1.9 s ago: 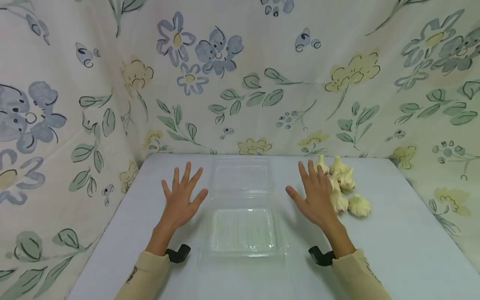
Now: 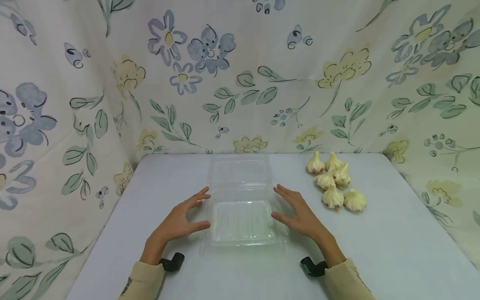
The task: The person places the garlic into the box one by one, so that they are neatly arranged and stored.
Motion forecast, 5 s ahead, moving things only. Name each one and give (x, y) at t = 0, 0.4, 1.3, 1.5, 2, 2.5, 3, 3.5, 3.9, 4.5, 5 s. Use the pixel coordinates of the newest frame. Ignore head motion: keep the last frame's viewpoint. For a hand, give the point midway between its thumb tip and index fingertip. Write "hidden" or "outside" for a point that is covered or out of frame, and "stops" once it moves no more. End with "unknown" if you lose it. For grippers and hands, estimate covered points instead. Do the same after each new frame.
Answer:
white garlic bulb: (355, 201) (355, 201) (355, 201) (355, 201) (353, 199) (357, 195) (354, 187) (333, 182) (312, 184) (289, 189) (275, 195)
right hand: (273, 202) (297, 187) (355, 190) (354, 193) (352, 196) (357, 194) (355, 186) (336, 181) (314, 186) (291, 191) (276, 197)

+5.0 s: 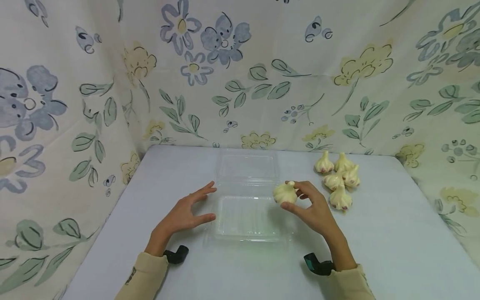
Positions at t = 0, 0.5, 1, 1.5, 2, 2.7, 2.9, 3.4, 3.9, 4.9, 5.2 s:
white garlic bulb: (285, 194) (258, 201) (243, 198) (236, 199) (232, 200) (230, 201) stops
right hand: (284, 196) (256, 203) (240, 201) (232, 200) (229, 202) (227, 203) (227, 203) (227, 202) (227, 203) (241, 197) (248, 199)

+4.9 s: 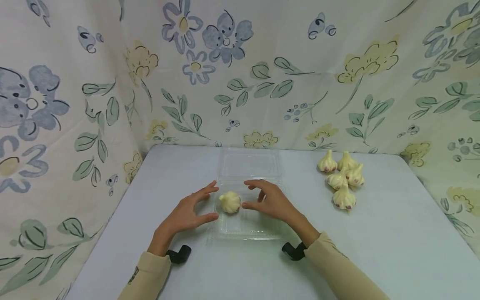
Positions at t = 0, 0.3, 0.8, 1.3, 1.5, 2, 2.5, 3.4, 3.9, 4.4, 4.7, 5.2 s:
white garlic bulb: (344, 198) (344, 198) (344, 198) (344, 198) (344, 198) (344, 198) (343, 197) (347, 194) (346, 189) (334, 182) (328, 181) (311, 182)
right hand: (243, 196) (250, 199) (271, 193) (306, 183) (322, 181) (345, 182) (344, 194) (349, 193) (349, 188) (336, 184) (327, 184) (313, 184)

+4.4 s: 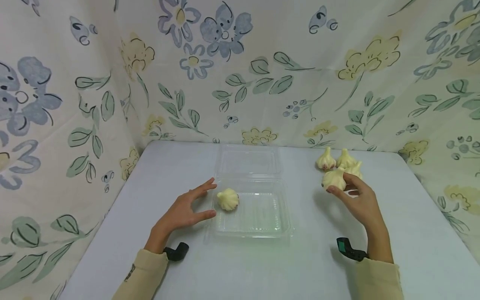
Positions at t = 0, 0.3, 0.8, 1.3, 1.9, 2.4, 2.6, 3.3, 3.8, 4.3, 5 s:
white garlic bulb: (334, 181) (327, 180) (311, 180) (292, 184) (269, 193) (253, 203) (245, 208) (233, 216) (230, 218) stops
right hand: (334, 182) (326, 182) (311, 182) (294, 185) (269, 194) (251, 205) (244, 209) (230, 219) (228, 219) (225, 220) (242, 210)

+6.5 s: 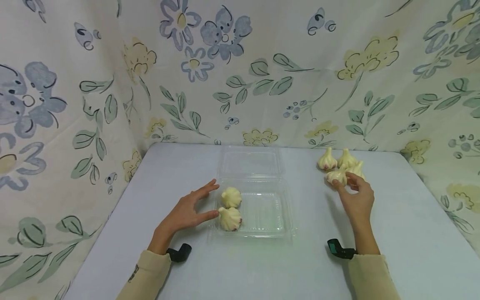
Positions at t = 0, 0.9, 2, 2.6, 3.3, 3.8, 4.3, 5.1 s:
white garlic bulb: (336, 178) (336, 178) (336, 178) (329, 175) (318, 171) (302, 172) (284, 178) (260, 191)
right hand: (342, 177) (339, 177) (340, 176) (333, 175) (322, 171) (306, 172) (286, 179) (261, 193)

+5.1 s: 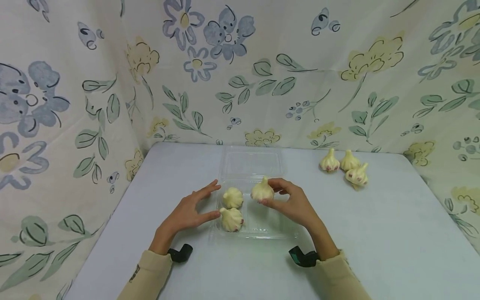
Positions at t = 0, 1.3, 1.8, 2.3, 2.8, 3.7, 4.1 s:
white garlic bulb: (263, 192) (254, 200) stops
right hand: (263, 194) (253, 202) (252, 201) (252, 200) (253, 200) (265, 194) (283, 189)

